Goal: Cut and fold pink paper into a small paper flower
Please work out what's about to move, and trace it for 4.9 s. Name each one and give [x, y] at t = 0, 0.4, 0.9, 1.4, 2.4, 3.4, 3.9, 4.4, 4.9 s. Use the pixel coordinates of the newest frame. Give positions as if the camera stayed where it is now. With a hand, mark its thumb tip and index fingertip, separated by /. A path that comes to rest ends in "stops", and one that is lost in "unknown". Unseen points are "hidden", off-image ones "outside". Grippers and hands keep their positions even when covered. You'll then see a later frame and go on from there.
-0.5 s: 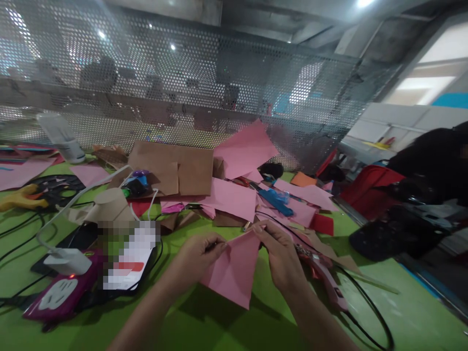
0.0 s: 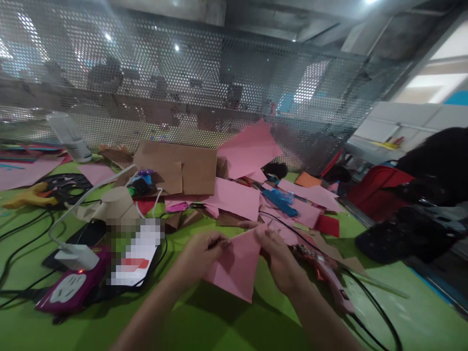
folded pink paper: [237, 264] [245, 250] [249, 241] [244, 246] [240, 224] [245, 235] [252, 231] [257, 229] [260, 227]
left hand: [227, 241]/[229, 253] [222, 236]/[221, 248] [209, 223]/[204, 236] [220, 231]/[222, 240] [216, 224]/[217, 232] [219, 236]/[228, 230] [229, 238]/[240, 228] [232, 247]/[243, 222] [232, 239]/[245, 226]

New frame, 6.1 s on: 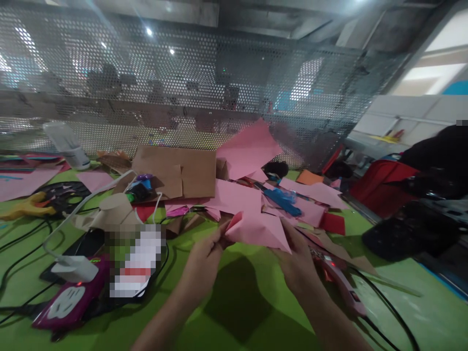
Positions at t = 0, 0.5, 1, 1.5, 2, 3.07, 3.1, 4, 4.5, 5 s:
folded pink paper: [259, 231] [267, 246] [265, 245] [271, 251] [274, 251] [253, 251] [252, 251] [247, 256] [247, 257] [247, 261]
left hand: [227, 241]/[236, 217] [231, 248]/[245, 231] [231, 246]/[248, 233] [232, 254]/[251, 246] [236, 256]/[254, 246] [228, 250]/[247, 242] [228, 251]/[247, 244] [230, 249]/[237, 260] stops
right hand: [259, 238]/[266, 224] [268, 234]/[267, 225] [267, 231]/[266, 224] [274, 239]/[264, 230] [272, 237]/[266, 228] [250, 240]/[252, 245] [250, 240]/[252, 245] [247, 244]/[247, 241] [246, 244]/[246, 244] [245, 247]/[247, 246]

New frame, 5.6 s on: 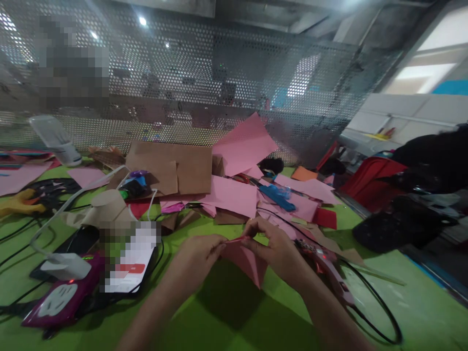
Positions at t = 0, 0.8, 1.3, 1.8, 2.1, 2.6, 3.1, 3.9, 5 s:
folded pink paper: [244, 257] [252, 246] [252, 248] [252, 246] [250, 245] [249, 243] [246, 242] [247, 243] [243, 247]
left hand: [223, 243]/[231, 254] [217, 235]/[221, 226] [213, 236]/[224, 232] [220, 235]/[224, 226] [219, 234]/[223, 229] [215, 232]/[220, 233] [217, 227]/[220, 227] [220, 228]/[220, 230] [221, 233]/[225, 239]
right hand: [241, 238]/[244, 237] [250, 226]/[253, 229] [250, 227]/[253, 231] [253, 224]/[255, 229] [251, 225]/[254, 229] [253, 224]/[254, 229] [253, 225]/[254, 230] [252, 227]/[253, 231] [248, 235]/[249, 239]

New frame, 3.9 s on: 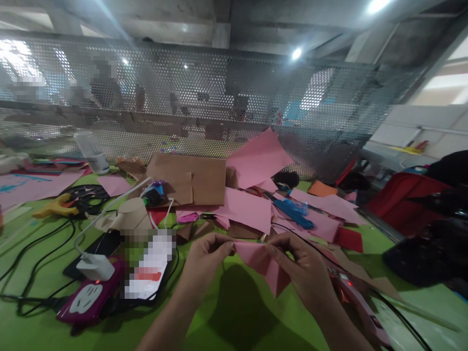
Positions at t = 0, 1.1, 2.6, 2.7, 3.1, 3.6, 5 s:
folded pink paper: [263, 261] [259, 265] [253, 249] [255, 252] [259, 259] [258, 258] [254, 275]
left hand: [235, 243]/[235, 245] [236, 247]/[240, 254] [232, 243]/[237, 245] [233, 246]/[239, 246] [239, 249]/[245, 251] [239, 249]/[245, 253] [236, 257]/[245, 263]
right hand: [268, 244]/[269, 249] [264, 252]/[264, 256] [265, 244]/[259, 242] [269, 243]/[261, 242] [264, 244]/[263, 244] unknown

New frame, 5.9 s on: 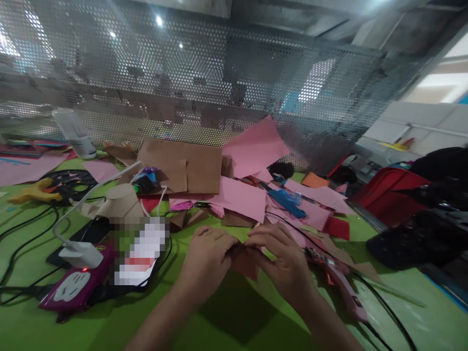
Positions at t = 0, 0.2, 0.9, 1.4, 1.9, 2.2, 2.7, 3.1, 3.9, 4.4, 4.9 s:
folded pink paper: [245, 261] [244, 262] [252, 260] [254, 263] [255, 247] [258, 244] [257, 248] [256, 246] [255, 246] [254, 248] [249, 257]
left hand: [229, 245]/[238, 250] [229, 246]/[238, 253] [240, 246]/[243, 252] [237, 247]/[240, 253] [226, 229]/[228, 239] [218, 221]/[223, 222] [227, 233]/[225, 234] [224, 231]/[224, 236] [224, 230]/[223, 236] [230, 235]/[227, 232] [234, 246]/[241, 249]
right hand: [251, 243]/[246, 247] [251, 245]/[247, 247] [250, 243]/[251, 248] [251, 244]/[252, 249] [266, 234]/[266, 240] [271, 229]/[270, 236] [267, 231]/[267, 237] [267, 232]/[268, 237] [266, 232]/[266, 237] [264, 234]/[264, 241] [251, 244]/[250, 245]

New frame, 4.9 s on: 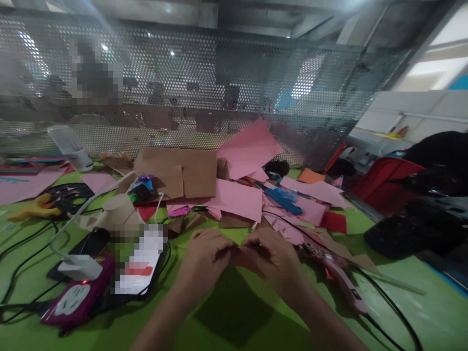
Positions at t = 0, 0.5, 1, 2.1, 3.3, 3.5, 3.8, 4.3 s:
folded pink paper: [245, 257] [245, 238] [243, 233] [243, 237] [243, 242] [241, 242] [241, 248] [239, 251]
left hand: [229, 247]/[237, 250] [230, 236]/[236, 234] [223, 236]/[229, 228] [221, 238]/[230, 225] [226, 251]/[243, 232] [228, 252]/[246, 233] [226, 254]/[246, 234] [229, 249]/[247, 237]
right hand: [245, 244]/[245, 245] [247, 239]/[251, 222] [257, 235]/[260, 225] [246, 243]/[243, 229] [244, 240]/[243, 240] [245, 240]/[244, 241] [244, 240]/[242, 241] [245, 241]/[245, 246]

